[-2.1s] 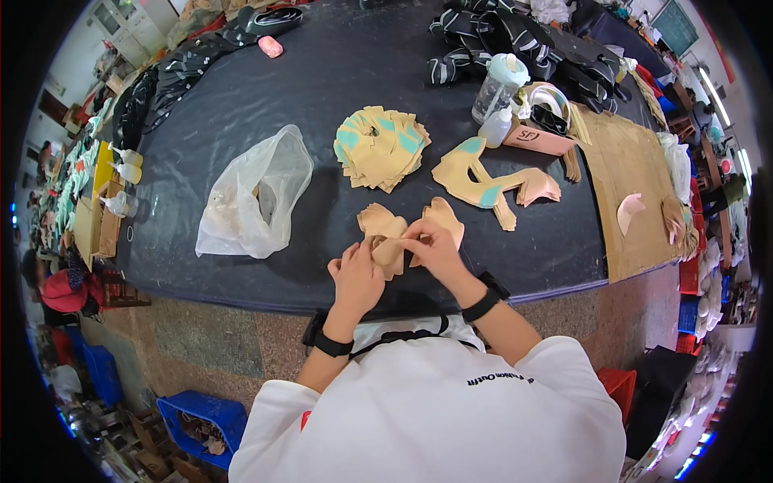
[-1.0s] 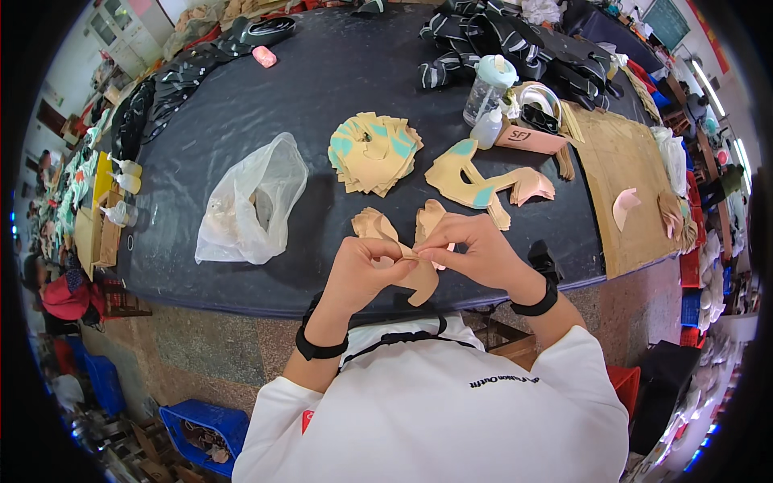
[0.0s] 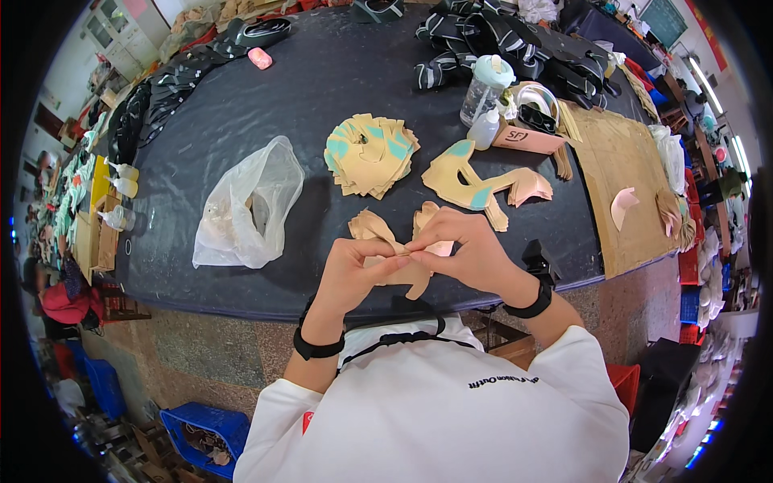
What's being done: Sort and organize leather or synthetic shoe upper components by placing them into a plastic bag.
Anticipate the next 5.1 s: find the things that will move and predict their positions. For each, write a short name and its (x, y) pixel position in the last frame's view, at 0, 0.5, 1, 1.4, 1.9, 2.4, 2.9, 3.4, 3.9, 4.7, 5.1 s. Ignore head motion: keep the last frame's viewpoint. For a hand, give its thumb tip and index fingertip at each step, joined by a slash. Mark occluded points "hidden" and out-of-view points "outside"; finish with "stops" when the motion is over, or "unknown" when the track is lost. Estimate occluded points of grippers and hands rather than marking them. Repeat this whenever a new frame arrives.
beige shoe upper piece: (408, 269) (406, 258) (407, 235) (410, 243) (414, 268) (429, 263) (427, 222) stops
beige shoe upper piece: hidden hidden hidden hidden (371, 237) (371, 237) (370, 237) (371, 247) (370, 262) (401, 277) (398, 279)
left hand: (403, 261)/(402, 260) (405, 244)/(408, 241) (405, 240)/(403, 242) (407, 253)/(408, 255) (417, 282)/(421, 276) (419, 285)/(427, 284) (365, 279)/(358, 245) (365, 278)/(359, 250) (389, 250)/(395, 268) (410, 265)/(409, 271) (411, 273)/(408, 278)
right hand: (418, 260)/(414, 247) (419, 247)/(410, 236) (419, 242)/(403, 232) (419, 252)/(406, 249) (424, 280)/(408, 265) (440, 246)/(430, 236) (380, 264)/(378, 254) (395, 256)/(394, 249) (413, 265)/(404, 256) (424, 251)/(415, 242) (424, 267)/(414, 258)

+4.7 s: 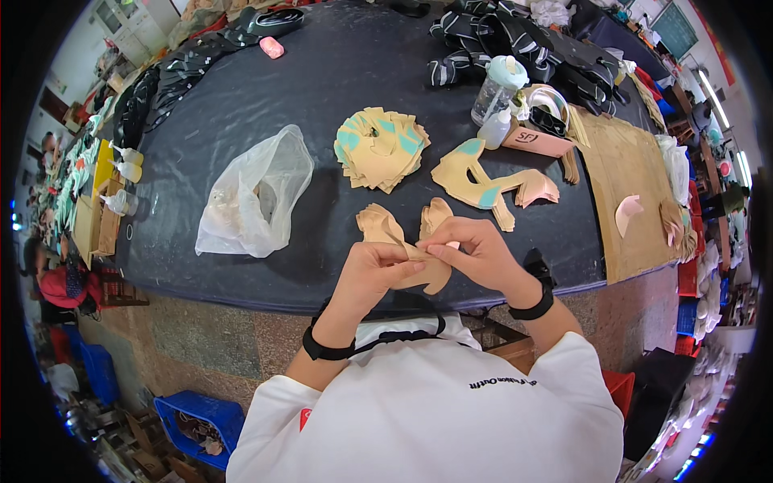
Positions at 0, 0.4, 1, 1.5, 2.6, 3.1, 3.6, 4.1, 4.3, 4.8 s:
beige shoe upper piece: (425, 268) (424, 270) (428, 255) (438, 251) (458, 243) (452, 236) (451, 221) stops
beige shoe upper piece: hidden hidden hidden hidden hidden (380, 235) (378, 242) (400, 252) (404, 263) (410, 287)
left hand: (419, 260)/(417, 266) (420, 268)/(416, 273) (417, 258)/(420, 258) (410, 252)/(416, 248) (404, 272)/(409, 269) (396, 276)/(404, 260) (369, 268)/(356, 238) (358, 236)/(370, 251) (380, 243)/(394, 261) (410, 274)/(406, 278)
right hand: (435, 247)/(425, 237) (433, 262)/(424, 253) (430, 258)/(422, 246) (433, 251)/(420, 239) (425, 264)/(409, 260) (448, 236)/(448, 224) (388, 251)/(388, 246) (424, 246)/(425, 240) (423, 253)/(422, 247) (425, 269)/(418, 263)

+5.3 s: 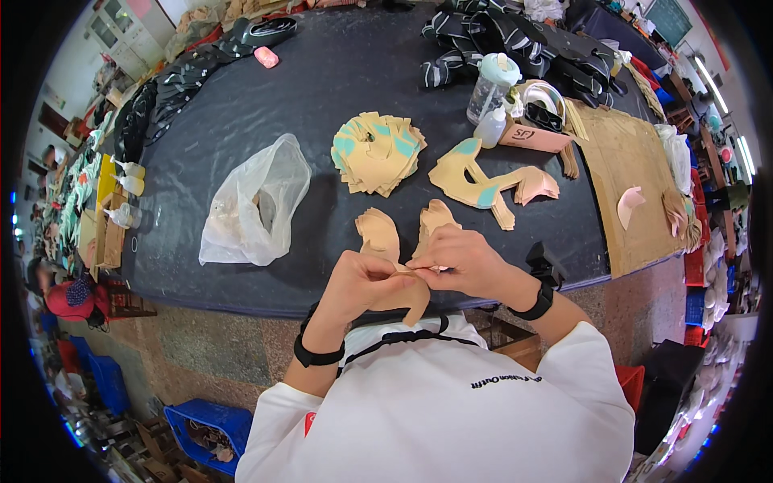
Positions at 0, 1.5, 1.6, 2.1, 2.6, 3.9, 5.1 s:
beige shoe upper piece: (407, 289) (411, 261) (412, 262) (418, 276) (439, 234) (440, 218) (440, 218)
beige shoe upper piece: hidden hidden hidden (377, 231) (379, 243) (400, 268) (415, 282)
left hand: (407, 278)/(407, 279) (401, 265)/(404, 256) (402, 265)/(405, 258) (412, 289)/(418, 283) (375, 272)/(380, 250) (393, 247)/(403, 254) (411, 278)/(410, 280)
right hand: (423, 276)/(416, 269) (424, 254)/(407, 246) (425, 255)/(406, 248) (432, 288)/(414, 278) (449, 229)/(452, 219) (415, 273)/(409, 267) (419, 270)/(416, 263)

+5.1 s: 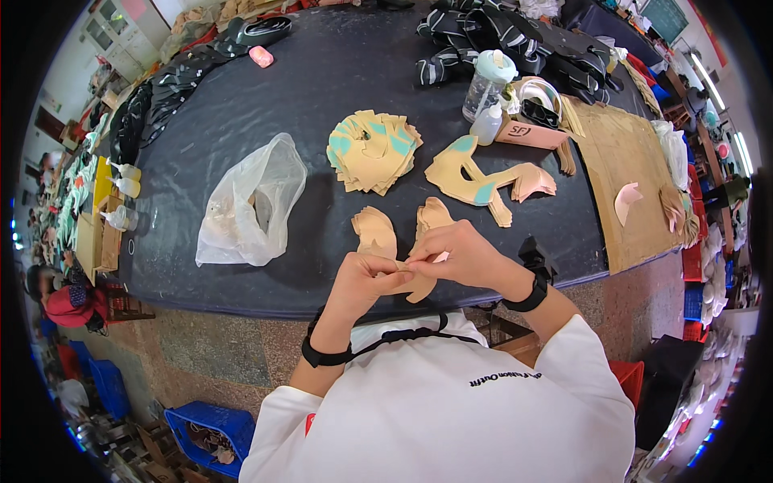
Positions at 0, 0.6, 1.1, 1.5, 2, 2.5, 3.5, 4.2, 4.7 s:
beige shoe upper piece: (413, 280) (406, 278) (403, 274) (401, 274) (402, 266) (398, 256) (439, 274) (436, 219) (436, 219)
left hand: (409, 276)/(408, 278) (399, 269)/(400, 270) (394, 268)/(397, 270) (391, 268)/(397, 267) (391, 265)/(397, 264) (391, 261)/(390, 247) (420, 297)/(430, 290) (364, 264)/(357, 245) (364, 248)/(356, 236)
right hand: (417, 269)/(414, 262) (414, 268)/(408, 261) (410, 265)/(408, 258) (404, 266)/(404, 258) (408, 263)/(402, 256) (409, 258)/(397, 259) (447, 260)/(436, 247) (386, 250)/(388, 245) (436, 253)/(445, 232)

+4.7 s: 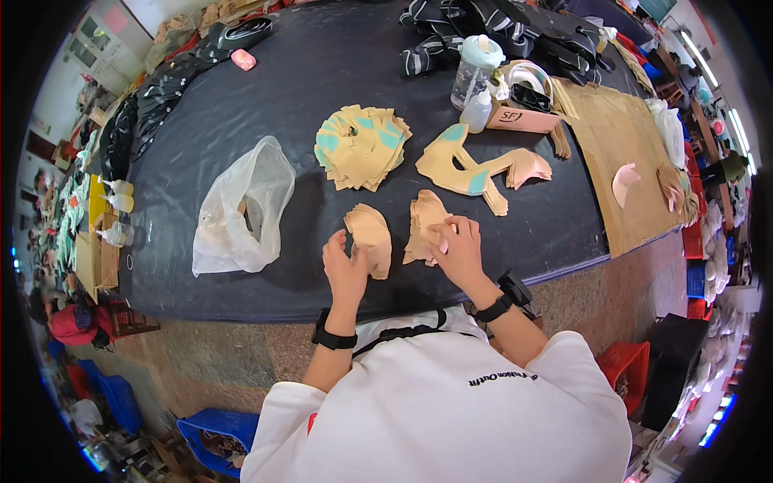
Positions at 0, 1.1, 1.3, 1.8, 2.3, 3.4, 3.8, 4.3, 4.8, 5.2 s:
beige shoe upper piece: (371, 237) (377, 243) (377, 240) (391, 253) (355, 243) (412, 253) (414, 267) (413, 261) (365, 246) (380, 253)
small beige piece with tab: (422, 245) (400, 248) (404, 249) (413, 261) (448, 227) (437, 263) (439, 282) (436, 280) (426, 246) (425, 247)
left hand: (358, 247)/(349, 235) (350, 256)/(355, 244) (363, 247)/(368, 243) (385, 248)/(394, 246) (338, 245)/(344, 239) (419, 264)/(417, 252) (407, 275)/(413, 264) (400, 262)/(407, 261) (336, 243)/(348, 237) (358, 249)/(368, 243)
right hand: (432, 247)/(440, 225) (401, 234)/(400, 230) (408, 236)/(407, 232) (420, 249)/(417, 245) (473, 216)/(472, 212) (448, 259)/(450, 256) (442, 256)/(437, 227) (442, 252)/(435, 227) (444, 252)/(450, 240) (443, 250)/(446, 245)

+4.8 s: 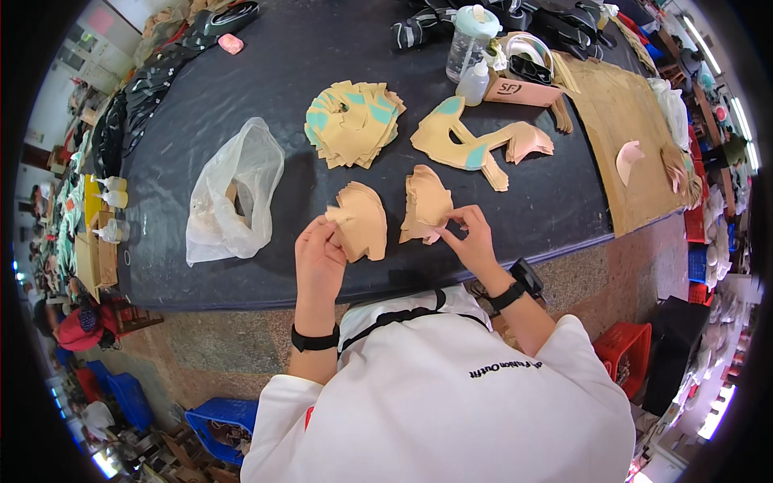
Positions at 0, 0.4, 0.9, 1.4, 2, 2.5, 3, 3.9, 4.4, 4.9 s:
beige shoe upper piece: (356, 226) (373, 232) (432, 207) (435, 235) (422, 242) (421, 240) (421, 248) (422, 267) (425, 260) (433, 248)
small beige piece with tab: (423, 223) (422, 225) (502, 202) (457, 216) (444, 251) (441, 258) (442, 270) hidden hidden hidden
left hand: (326, 224)/(338, 217) (350, 229)/(361, 222) (420, 216)/(427, 209) (444, 244)/(436, 233) (418, 240)/(421, 231) (418, 246)/(423, 236) (402, 255)/(417, 248) (417, 285)/(425, 270) (412, 281)/(418, 267) (412, 264)/(408, 262)
right hand: (442, 230)/(448, 217) (440, 228)/(444, 222) (521, 206)/(527, 203) (471, 237)/(476, 229) (454, 225)/(439, 216) (437, 240)/(417, 231) (443, 250)/(420, 241) (443, 274)/(423, 264) (438, 266)/(423, 257) (428, 262)/(427, 248)

